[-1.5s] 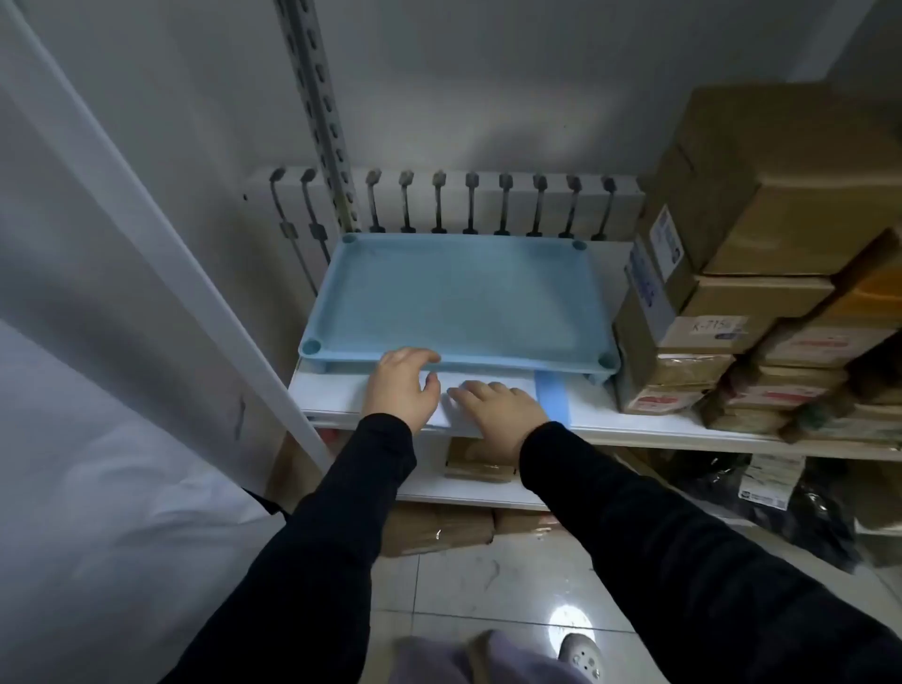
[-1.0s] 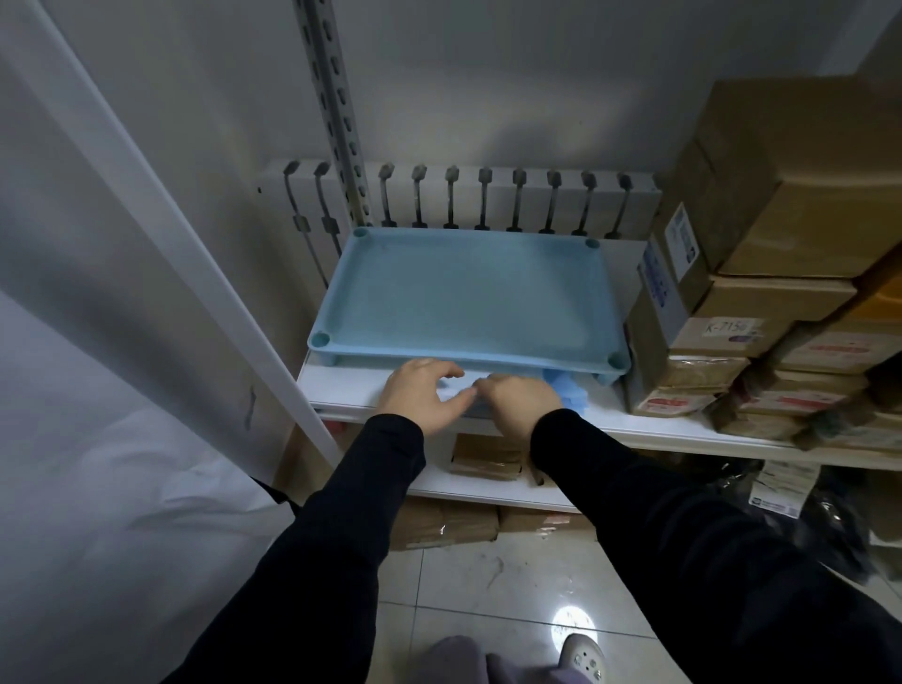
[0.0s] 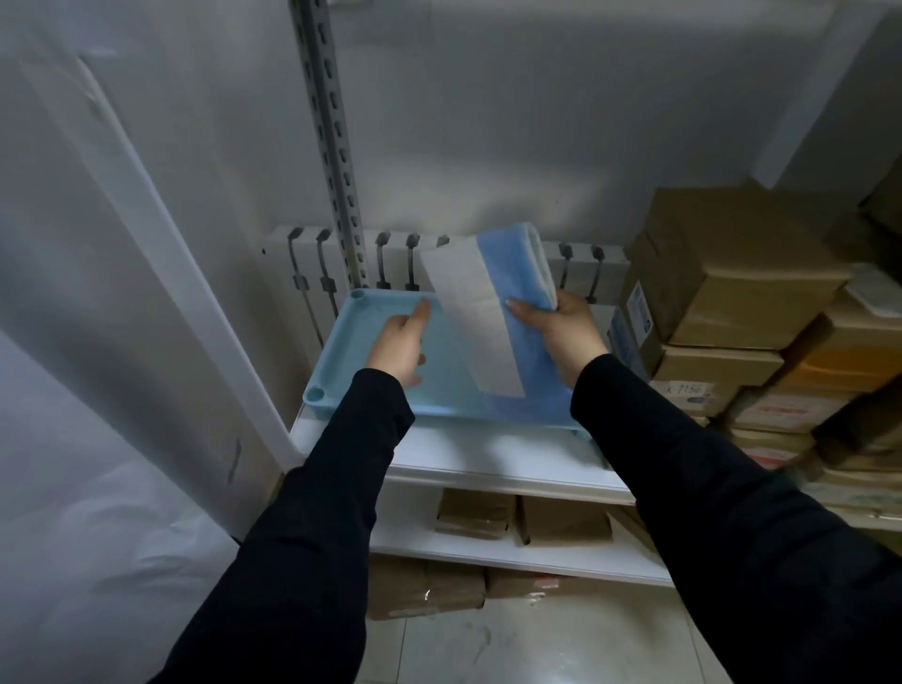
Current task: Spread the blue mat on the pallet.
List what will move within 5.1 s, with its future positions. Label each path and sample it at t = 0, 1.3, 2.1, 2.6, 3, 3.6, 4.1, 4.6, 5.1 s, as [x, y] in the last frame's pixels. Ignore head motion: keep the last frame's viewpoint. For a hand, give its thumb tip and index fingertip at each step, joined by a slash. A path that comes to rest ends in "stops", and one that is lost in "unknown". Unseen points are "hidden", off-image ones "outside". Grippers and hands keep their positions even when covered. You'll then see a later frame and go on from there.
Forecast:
blue-edged white mat: [500, 317] [468, 296] [490, 347] [485, 363] [474, 249] [457, 356] [460, 375] [455, 381] [454, 381]
left hand: [427, 301]/[423, 319] [451, 293]/[468, 297] [487, 311]/[451, 300] [422, 331]/[424, 323] [383, 298]/[404, 263] [379, 400]/[393, 386] [402, 424]/[411, 418] [410, 414]/[381, 418] [419, 404]/[394, 399]
right hand: [507, 302]/[510, 297] [486, 318]/[478, 323] [509, 295]/[489, 309] [531, 322]/[532, 309] [542, 309]/[513, 273] [500, 403]/[500, 406] [545, 428]/[539, 426] [470, 466]/[498, 423] [468, 418]/[492, 397]

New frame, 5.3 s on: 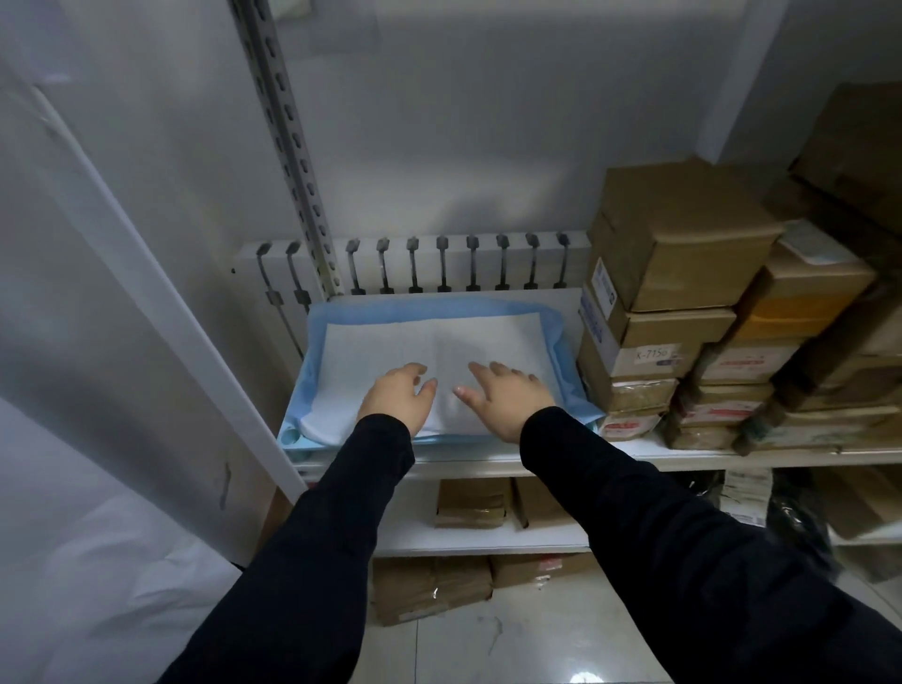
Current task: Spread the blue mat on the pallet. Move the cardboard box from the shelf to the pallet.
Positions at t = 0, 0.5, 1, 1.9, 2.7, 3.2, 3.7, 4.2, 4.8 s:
brown box with large shipping label: [688, 237] [688, 237] [651, 238] [591, 244] [502, 283] [423, 317] [357, 323] [347, 327] [350, 341]
flat brown box with small side label: [603, 276] [603, 276] [603, 276] [603, 276] [621, 241] [490, 259] [407, 278] [397, 290] [402, 288]
left hand: [432, 377]/[422, 366] [514, 277]/[538, 278] [652, 206]/[615, 231] [573, 243]/[569, 264] [491, 272]/[478, 300] [402, 301]/[403, 325] [345, 325]/[312, 330] [375, 346]/[320, 324] [368, 410]/[372, 363]
right hand: [457, 386]/[472, 364] [559, 275]/[542, 273] [693, 192]/[733, 147] [695, 231]/[685, 199] [632, 286]/[612, 227] [500, 306]/[485, 243] [400, 304]/[398, 252] [377, 319]/[386, 266] [386, 319]/[392, 267]

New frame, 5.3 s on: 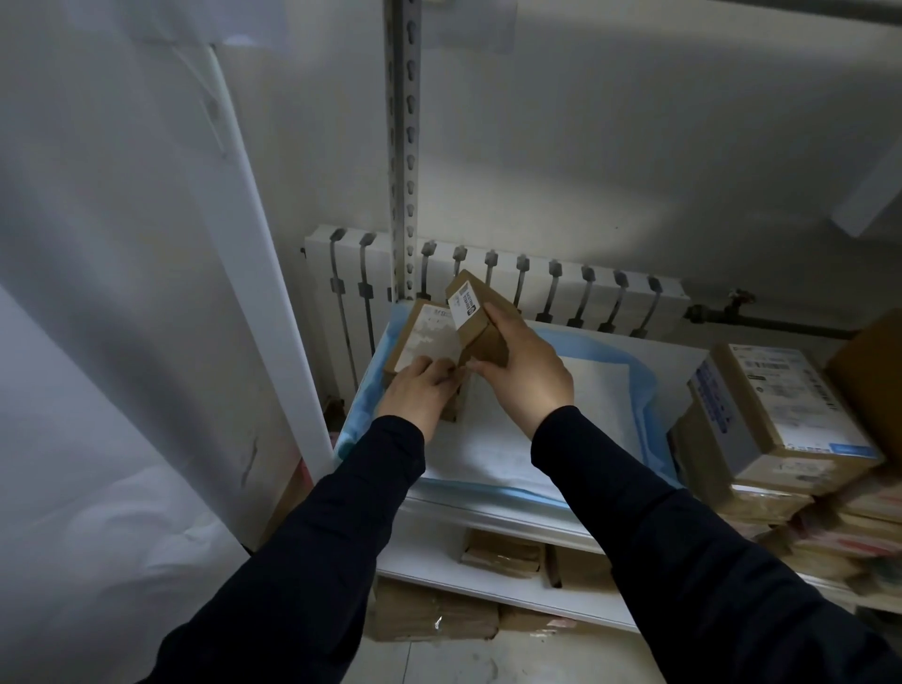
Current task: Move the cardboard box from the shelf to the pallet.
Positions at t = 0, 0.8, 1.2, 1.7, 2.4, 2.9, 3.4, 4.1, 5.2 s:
brown box with large shipping label: [427, 350] [420, 360] [432, 397] stops
flat brown box with small side label: [482, 317] [465, 317] [433, 324] [448, 359] stops
box labeled K-7156: [782, 416] [782, 416] [782, 416] [782, 416] [783, 416] [676, 392] [656, 379] [484, 286] [445, 322]
small taped box with handwriting: [740, 491] [740, 491] [740, 491] [740, 491] [740, 491] [745, 438] [759, 411] [620, 318] [429, 248]
left hand: [452, 382]/[461, 358] [454, 391]/[393, 340] [402, 345]/[418, 340] [505, 314]/[446, 288] [775, 397]/[762, 424] [659, 384]/[669, 397] [650, 378]/[644, 382] [471, 261]/[456, 290] [404, 244]/[409, 240]
right hand: [471, 354]/[487, 296] [450, 359]/[457, 304] [433, 368]/[428, 328] [545, 346]/[553, 298] [827, 394]/[824, 363] [716, 485]/[738, 432] [746, 458]/[742, 440] [658, 302]/[630, 306] [454, 251]/[439, 252]

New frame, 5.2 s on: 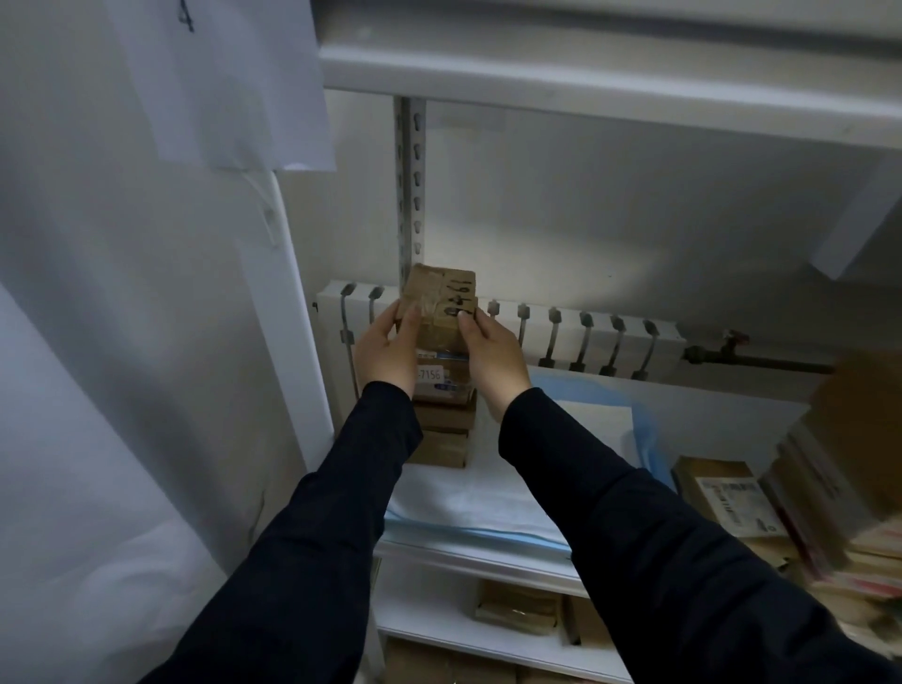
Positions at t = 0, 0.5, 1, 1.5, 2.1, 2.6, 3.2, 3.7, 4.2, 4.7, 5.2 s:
small taped box with handwriting: [438, 306] [444, 302] [444, 326] stops
box with shipping label and red sticker: [730, 508] [730, 508] [730, 508] [739, 514] [721, 428] [606, 284] [445, 240] [441, 259] [433, 258] stops
box with orange tape: [860, 430] [860, 430] [860, 430] [860, 430] [860, 430] [860, 430] [860, 430] [860, 430] [860, 430] [860, 430] [879, 410]
left hand: [416, 304]/[420, 299] [452, 302]/[411, 287] [660, 421]/[662, 424] [714, 503]/[727, 512] [731, 440]/[694, 415] [621, 299]/[582, 276] [399, 229]/[406, 234] [399, 248]/[368, 255] [554, 317]/[490, 298] [830, 393]/[813, 407] outside
right hand: [461, 310]/[447, 310] [526, 320]/[527, 316] [683, 446]/[674, 446] [749, 480]/[736, 496] [765, 433]/[756, 413] [685, 341]/[667, 305] [486, 313]/[476, 253] [489, 331]/[481, 273] [656, 338]/[637, 311] outside outside

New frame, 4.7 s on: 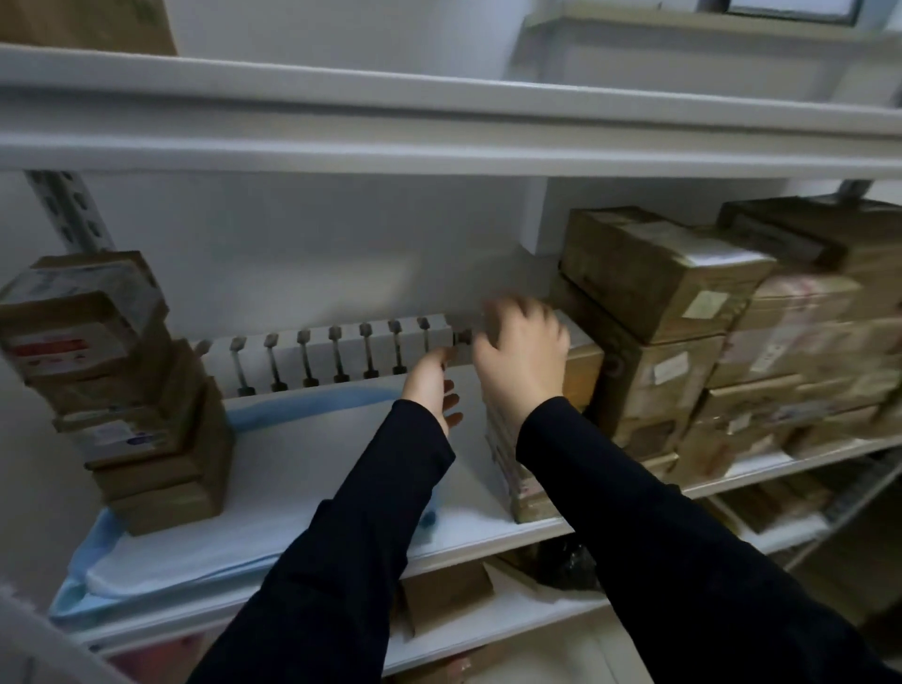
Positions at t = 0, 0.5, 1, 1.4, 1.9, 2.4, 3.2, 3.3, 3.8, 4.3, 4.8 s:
box with orange tape: [575, 360] [529, 350] [444, 364] [431, 388] [423, 388] [318, 417] [239, 446] [239, 453] [262, 476] stops
box with red-lettered white tape: [500, 423] [500, 423] [534, 401] [510, 399] [519, 393] [398, 365] [268, 400] [254, 398] [225, 409] [239, 417] [239, 417]
left hand: [448, 348]/[456, 361] [524, 325]/[527, 362] [439, 354]/[447, 370] [428, 382]/[430, 392] [416, 392]/[409, 402] [311, 422]/[311, 430] [230, 431]/[254, 456] [230, 431]/[254, 454] [204, 455]/[236, 446] [229, 445]/[255, 427] [421, 434]/[444, 442]
right hand: [483, 329]/[489, 300] [559, 317]/[576, 298] [533, 396]/[545, 360] [489, 409]/[542, 371] [498, 403]/[537, 367] [416, 349]/[397, 363] [263, 394]/[293, 388] [227, 397]/[280, 379] [255, 430]/[258, 378] [276, 404]/[277, 387] [470, 423]/[493, 398]

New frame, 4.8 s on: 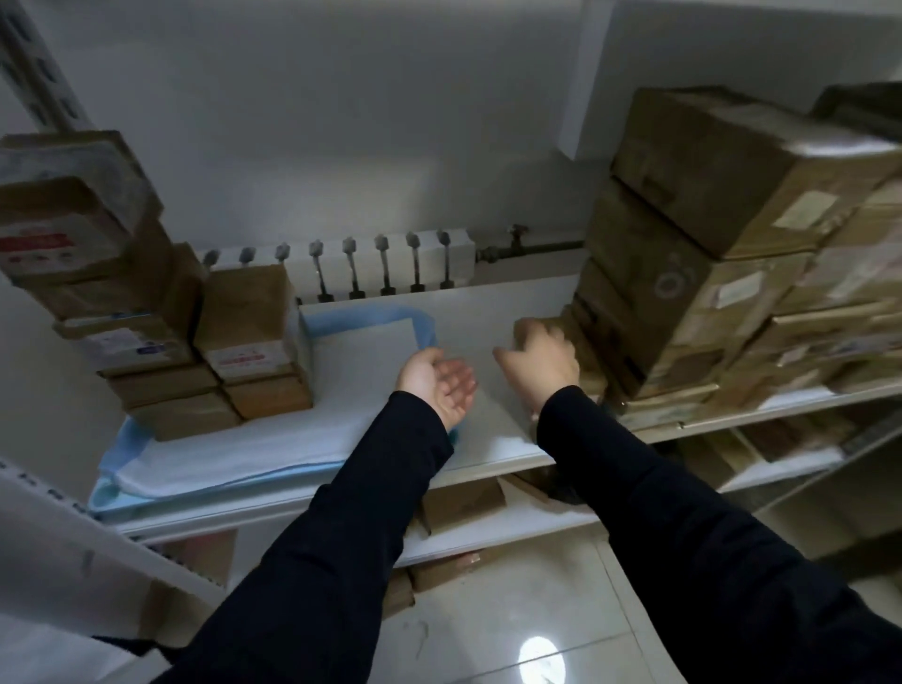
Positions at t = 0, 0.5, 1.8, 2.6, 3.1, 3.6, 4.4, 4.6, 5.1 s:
brown box with red fragile sticker: [575, 360] [559, 366] [506, 339] [277, 257] [218, 271] [226, 304] stops
small worn box with white label: [567, 429] [567, 429] [546, 398] [422, 267] [287, 221] [205, 221] [198, 227] stops
left hand: [446, 355]/[470, 364] [548, 372]/[528, 389] [490, 348]/[492, 366] [256, 247]/[266, 257] [175, 244]/[198, 268] [172, 277]/[195, 296] [163, 309]/[177, 306] [251, 313]/[252, 312] [487, 248]/[501, 253]
right hand: [499, 345]/[524, 319] [575, 353]/[592, 333] [520, 415]/[558, 395] [459, 249]/[422, 258] [258, 230]/[311, 210] [195, 236]/[218, 194] [229, 237]/[273, 177] [283, 228]/[308, 202] [530, 197]/[512, 217]

